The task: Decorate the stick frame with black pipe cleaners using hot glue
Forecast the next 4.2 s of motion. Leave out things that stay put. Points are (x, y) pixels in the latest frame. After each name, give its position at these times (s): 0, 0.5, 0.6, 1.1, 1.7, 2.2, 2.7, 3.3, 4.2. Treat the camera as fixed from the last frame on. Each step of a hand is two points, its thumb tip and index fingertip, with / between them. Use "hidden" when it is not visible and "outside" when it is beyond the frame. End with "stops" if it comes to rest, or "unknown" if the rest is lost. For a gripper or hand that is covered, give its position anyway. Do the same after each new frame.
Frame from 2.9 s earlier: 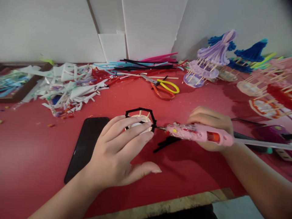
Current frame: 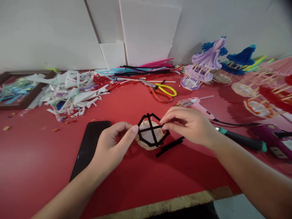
left hand: (138, 126)/(136, 139) (141, 130)/(137, 140) (141, 129)/(136, 140) (141, 129)/(135, 139) (138, 132)/(135, 141) (139, 133)/(135, 141) (140, 132)/(135, 142) (138, 135)/(134, 143) (139, 130)/(134, 138)
right hand: (162, 124)/(162, 125) (163, 123)/(168, 127) (163, 123)/(167, 129) (163, 127)/(169, 132) (171, 126)/(177, 134) (167, 127)/(175, 135) (165, 127)/(170, 136) (171, 128)/(177, 137) (200, 110)/(203, 106)

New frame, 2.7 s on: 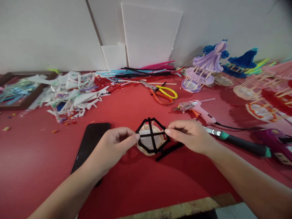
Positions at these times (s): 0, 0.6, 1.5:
right hand: (165, 130)/(171, 140) (172, 133)/(178, 141) (202, 113)/(205, 109)

